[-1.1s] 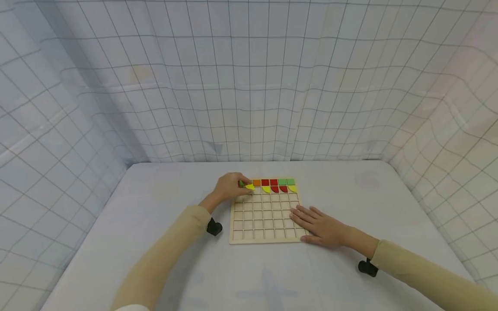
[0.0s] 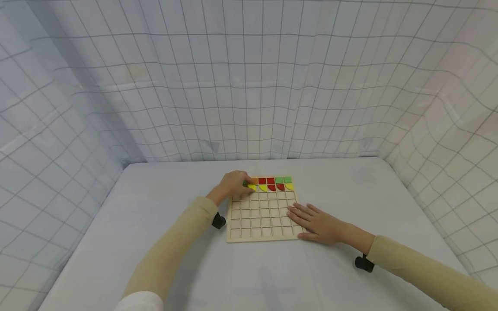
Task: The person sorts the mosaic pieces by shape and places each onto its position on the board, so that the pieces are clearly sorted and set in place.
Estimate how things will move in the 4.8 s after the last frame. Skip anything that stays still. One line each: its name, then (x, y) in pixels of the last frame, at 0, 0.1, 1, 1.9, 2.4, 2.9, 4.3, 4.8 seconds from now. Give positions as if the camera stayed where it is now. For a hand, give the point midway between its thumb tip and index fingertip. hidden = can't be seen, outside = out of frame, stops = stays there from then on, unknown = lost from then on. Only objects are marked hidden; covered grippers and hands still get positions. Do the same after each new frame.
left hand: (247, 188) (247, 187) (247, 188) (247, 186) (236, 187) (215, 191) (182, 227) (186, 232)

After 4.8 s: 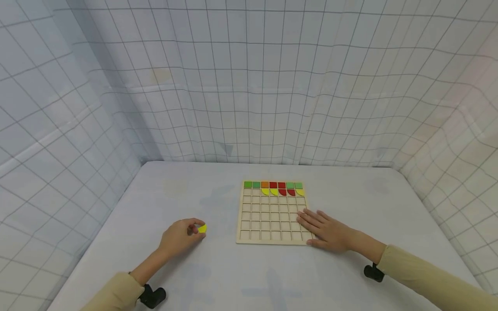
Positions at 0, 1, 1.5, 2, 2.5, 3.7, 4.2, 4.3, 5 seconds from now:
yellow quarter-circle mosaic piece: (203, 229) (209, 228) (209, 228) (210, 228) (210, 228) (214, 226) (221, 217) (223, 215) (241, 203)
left hand: (198, 230) (204, 228) (204, 229) (204, 229) (204, 229) (209, 227) (216, 218) (218, 215) (235, 204)

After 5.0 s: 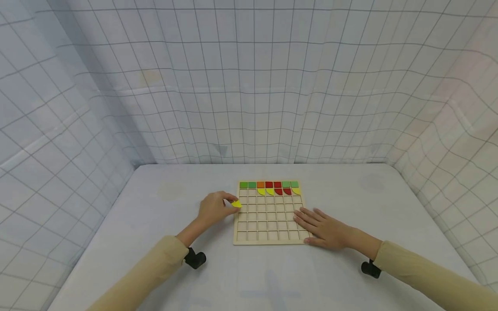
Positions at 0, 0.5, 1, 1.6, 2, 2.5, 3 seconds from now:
yellow quarter-circle mosaic piece: (237, 204) (243, 196) (249, 193) (251, 191) stops
left hand: (231, 205) (237, 197) (242, 193) (246, 191) stops

